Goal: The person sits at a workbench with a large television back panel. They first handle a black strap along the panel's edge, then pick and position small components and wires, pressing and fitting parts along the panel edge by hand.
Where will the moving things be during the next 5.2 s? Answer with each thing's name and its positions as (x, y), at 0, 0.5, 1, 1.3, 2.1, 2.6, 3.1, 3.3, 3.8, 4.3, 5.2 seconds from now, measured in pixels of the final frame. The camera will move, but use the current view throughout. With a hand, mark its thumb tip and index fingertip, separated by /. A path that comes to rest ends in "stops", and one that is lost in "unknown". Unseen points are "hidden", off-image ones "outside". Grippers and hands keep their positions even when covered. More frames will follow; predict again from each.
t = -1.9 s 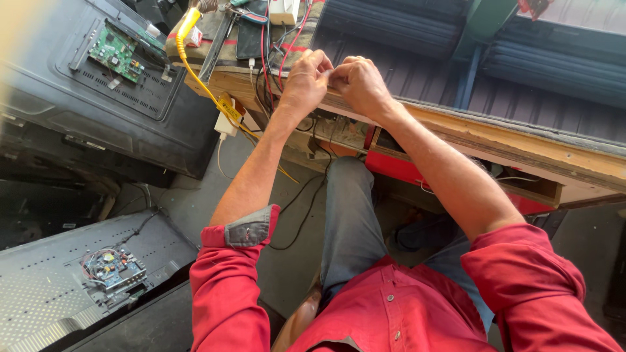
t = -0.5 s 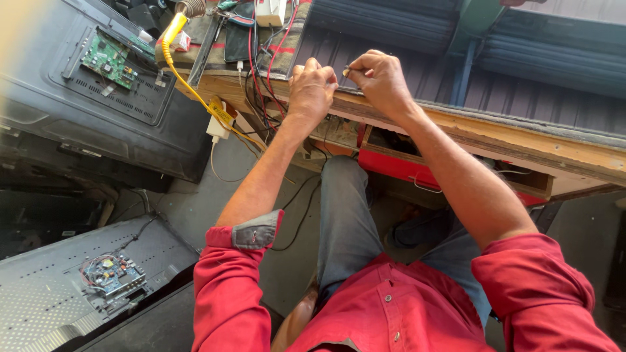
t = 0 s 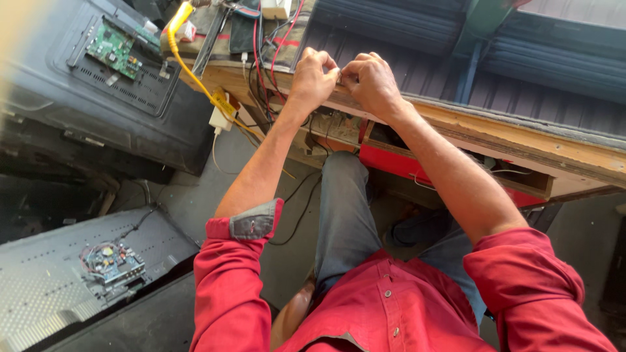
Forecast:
black adhesive strip, bunched into a wad: (339, 78) (351, 73) (357, 79) (358, 72) (374, 70) (385, 69) (375, 84) (378, 82) (395, 71) (381, 83) (389, 86)
left hand: (339, 68)/(334, 66) (350, 83)/(347, 77) (358, 73)/(354, 69) (359, 68)/(357, 62) (363, 74)/(362, 71) (371, 82)/(369, 83) (375, 76)/(374, 76) (377, 70)/(379, 68) (381, 79)/(377, 81) (385, 68)/(383, 68) (394, 73)/(393, 74)
right hand: (346, 77)/(344, 75) (354, 70)/(354, 67) (356, 83)/(360, 78) (355, 74)/(361, 72) (365, 80)/(363, 76) (383, 72)/(387, 70) (375, 84)/(377, 80) (376, 77)/(376, 73) (389, 73)/(394, 73) (381, 79)/(383, 75) (390, 83)/(389, 81)

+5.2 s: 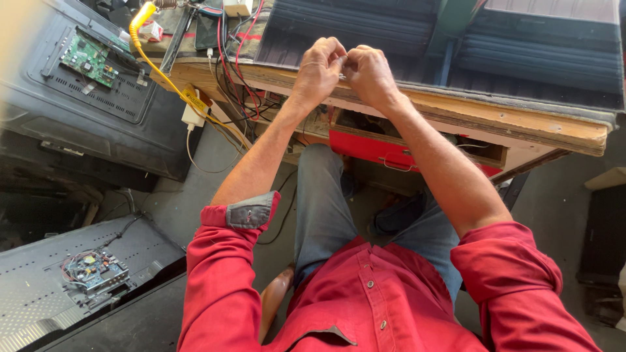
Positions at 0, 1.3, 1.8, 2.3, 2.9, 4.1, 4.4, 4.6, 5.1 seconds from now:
black adhesive strip, bunched into a wad: (343, 68) (373, 59) (362, 69) (379, 63) (370, 68) (394, 67) (387, 78) (381, 75) (407, 66)
left hand: (345, 55)/(344, 56) (359, 70)/(357, 70) (359, 63)/(356, 65) (364, 75)/(362, 76) (369, 62)/(370, 60) (378, 78)/(376, 78) (378, 72)/(375, 75) (379, 67)/(377, 69) (389, 79)/(386, 79)
right hand: (344, 66)/(344, 64) (372, 61)/(373, 59) (361, 73)/(363, 71) (379, 64)/(378, 65) (372, 70)/(372, 68) (392, 69)/(393, 69) (388, 79)/(389, 76) (381, 80)/(383, 77) (403, 70)/(405, 68)

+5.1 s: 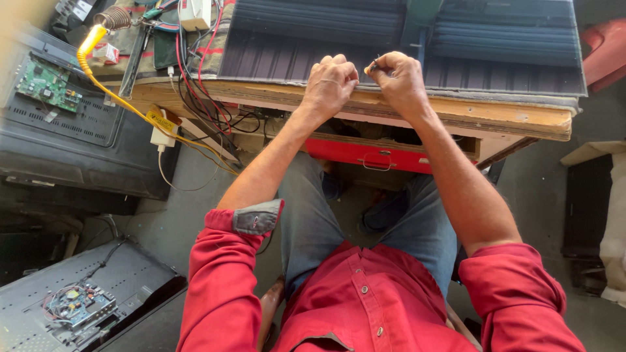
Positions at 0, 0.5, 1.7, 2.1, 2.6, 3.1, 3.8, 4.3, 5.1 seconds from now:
black adhesive strip, bunched into a wad: (372, 66) (355, 75) (375, 77) (368, 84) (379, 78) (390, 70) (388, 71) (380, 82) (388, 78)
left hand: (356, 81)/(353, 81) (356, 70)/(355, 71) (363, 87)/(361, 85) (362, 78)/(360, 80) (351, 71)/(358, 68) (334, 85)/(340, 79) (371, 86)/(369, 86) (366, 84)/(361, 86) (371, 88)/(367, 89)
right hand: (368, 71)/(370, 69) (356, 79)/(358, 78) (376, 78)/(376, 78) (372, 85)/(372, 83) (378, 80)/(379, 80) (390, 71)/(391, 73) (386, 73)/(388, 72) (381, 82)/(381, 81) (387, 80)/(389, 79)

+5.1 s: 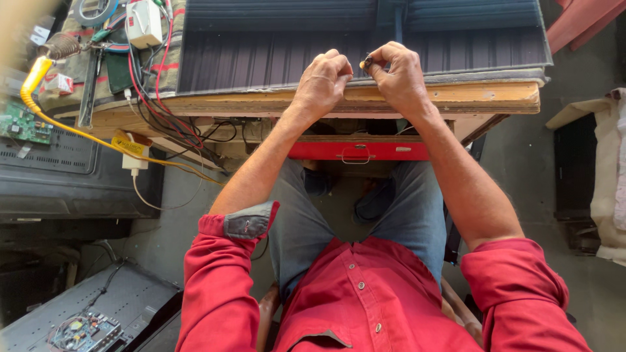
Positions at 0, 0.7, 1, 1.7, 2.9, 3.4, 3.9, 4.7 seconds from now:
black adhesive strip, bunched into a wad: (366, 63) (361, 66) (367, 65) (368, 65) (372, 74) (373, 75) (376, 74) (397, 71)
left hand: (351, 75)/(347, 77) (349, 69)/(352, 65) (351, 76)/(348, 78) (355, 76)/(354, 75) (357, 79)/(354, 81) (366, 78)/(367, 75) (372, 69)/(370, 70) (384, 72)/(381, 74)
right hand: (366, 64)/(367, 62) (359, 67)/(361, 68) (365, 67)/(368, 67) (368, 67)/(369, 67) (370, 76)/(371, 75) (374, 74)/(376, 75) (377, 78)/(379, 74) (399, 71)/(401, 70)

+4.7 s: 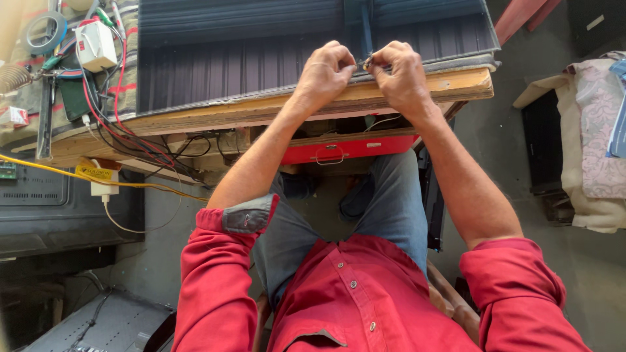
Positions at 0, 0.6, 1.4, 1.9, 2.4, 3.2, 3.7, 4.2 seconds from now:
black adhesive strip, bunched into a wad: (367, 64) (374, 55) (377, 57) (379, 60) (393, 53) (393, 59) (407, 49) (404, 48)
left hand: (354, 66)/(351, 69) (365, 67)/(361, 66) (374, 54)/(374, 51) (375, 54)/(372, 54) (380, 61)/(379, 59) (395, 53)/(394, 51) (393, 55)/(390, 55) (401, 49)/(401, 46)
right hand: (369, 64)/(371, 63) (375, 57)/(375, 58) (377, 57)/(378, 57) (384, 62)/(388, 57) (393, 54)/(394, 54) (395, 61)/(396, 57) (407, 54)/(409, 51) (402, 55)/(404, 53)

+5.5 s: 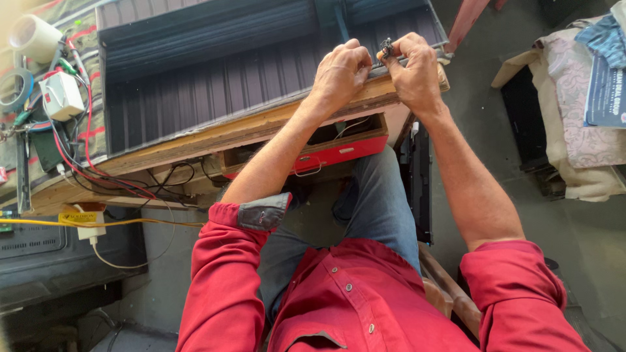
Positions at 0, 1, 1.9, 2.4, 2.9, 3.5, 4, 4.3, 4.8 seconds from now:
black adhesive strip, bunched into a wad: (385, 49) (391, 51) (383, 58) (379, 70) (390, 63) (382, 71) (391, 70) (387, 67) (398, 67)
left hand: (369, 65)/(365, 65) (372, 67)/(369, 67) (370, 72)/(366, 71) (376, 65)/(375, 63) (371, 72)/(371, 72) (378, 68)/(380, 63) (376, 73)/(376, 75) (382, 63)/(381, 64) (380, 77)/(378, 76)
right hand: (381, 56)/(386, 55) (387, 59)/(391, 57) (381, 64)/(386, 63) (371, 78)/(376, 73) (385, 68)/(392, 66) (380, 74)/(384, 73) (389, 74)/(395, 71) (377, 80)/(382, 76) (393, 69)/(400, 68)

